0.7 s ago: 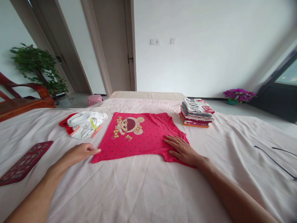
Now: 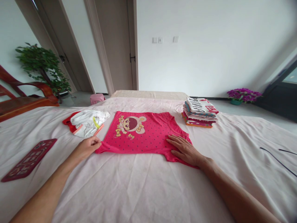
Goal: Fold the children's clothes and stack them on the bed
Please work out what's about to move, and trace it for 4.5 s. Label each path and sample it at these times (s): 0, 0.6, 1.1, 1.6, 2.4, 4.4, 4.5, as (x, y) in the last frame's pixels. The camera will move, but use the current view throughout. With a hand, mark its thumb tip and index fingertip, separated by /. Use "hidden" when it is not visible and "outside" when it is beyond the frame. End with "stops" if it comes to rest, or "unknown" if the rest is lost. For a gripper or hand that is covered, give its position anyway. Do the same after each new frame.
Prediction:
left hand: (103, 144)/(100, 145) (105, 153)/(108, 141) (103, 153)/(107, 147) (101, 155)/(100, 151) (118, 152)/(121, 142) (131, 131)/(130, 125) (130, 131)/(130, 125)

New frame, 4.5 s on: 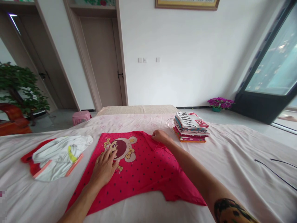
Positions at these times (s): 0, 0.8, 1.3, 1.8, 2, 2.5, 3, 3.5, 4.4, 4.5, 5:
left hand: (117, 160)/(116, 151) (117, 160)/(117, 151) (117, 160)/(116, 151) (116, 160)/(116, 151) (116, 160)/(116, 151) (116, 160)/(116, 151) (117, 159)/(116, 150) (116, 161)/(116, 151) (111, 171)/(113, 158) (107, 176)/(110, 162) (72, 222)/(79, 210)
right hand: (154, 137)/(154, 138) (152, 136)/(150, 134) (150, 129)/(147, 123) (159, 130)/(160, 131) (159, 130)/(163, 130) (159, 129)/(159, 127) (152, 137)/(155, 130) (161, 151)/(164, 142) (171, 156)/(172, 145) (177, 158)/(174, 146) (213, 209)/(196, 200)

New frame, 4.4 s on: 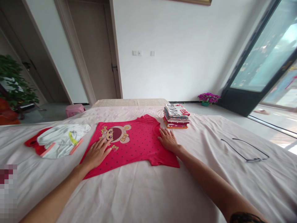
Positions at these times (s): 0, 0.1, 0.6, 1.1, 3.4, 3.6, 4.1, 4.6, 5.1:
left hand: (110, 149)/(111, 140) (107, 153)/(109, 143) (82, 181)/(86, 173) (79, 175)/(84, 171) (95, 145)/(95, 140) (108, 148)/(112, 144) (104, 155)/(104, 143) (112, 152)/(114, 145) (170, 158)/(169, 145)
right hand: (159, 137)/(160, 129) (163, 139)/(162, 130) (183, 166)/(173, 162) (174, 156)/(171, 157) (164, 132)/(160, 130) (149, 140)/(146, 135) (155, 139)/(154, 131) (167, 131)/(166, 134) (164, 130)/(164, 131)

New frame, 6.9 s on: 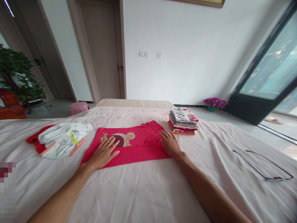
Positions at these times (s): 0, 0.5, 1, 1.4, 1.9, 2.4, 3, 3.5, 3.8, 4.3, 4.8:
left hand: (118, 152)/(119, 142) (114, 149)/(116, 140) (107, 145)/(105, 138) (107, 145)/(106, 137) (106, 144)/(103, 137) (104, 143)/(100, 137) (104, 143)/(99, 138) (100, 142)/(99, 139) (100, 142)/(99, 140) (97, 138)/(97, 141) (97, 137)/(97, 140)
right hand: (160, 140)/(159, 133) (153, 145)/(152, 136) stops

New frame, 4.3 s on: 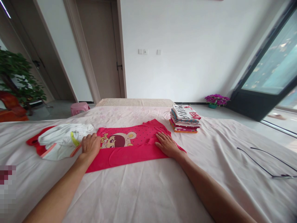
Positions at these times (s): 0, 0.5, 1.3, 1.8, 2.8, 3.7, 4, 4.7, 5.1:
left hand: (97, 139)/(98, 142) (98, 138)/(97, 141) (97, 137)/(96, 140) (96, 137)/(94, 138) (97, 137)/(96, 140) (100, 137)/(101, 137) (106, 141)/(108, 135) (106, 140)/(104, 133) (105, 140)/(102, 133)

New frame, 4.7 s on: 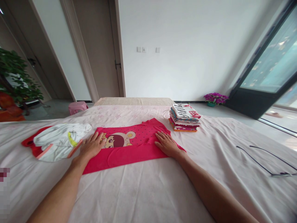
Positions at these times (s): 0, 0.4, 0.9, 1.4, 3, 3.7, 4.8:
pink polka-dot cartoon T-shirt: (133, 144) (133, 144) (133, 144) (132, 146) (131, 150) stops
left hand: (104, 140)/(102, 133) (104, 140)/(101, 133) (99, 136)/(100, 134) (100, 131)/(101, 126) (87, 157)/(90, 153) (84, 161)/(87, 158) (96, 165)/(101, 164)
right hand: (156, 143)/(155, 134) (159, 140)/(159, 132) (161, 134)/(161, 132) (157, 123)/(157, 122) (176, 148)/(168, 145) (176, 148)/(173, 147) (175, 151)/(169, 149)

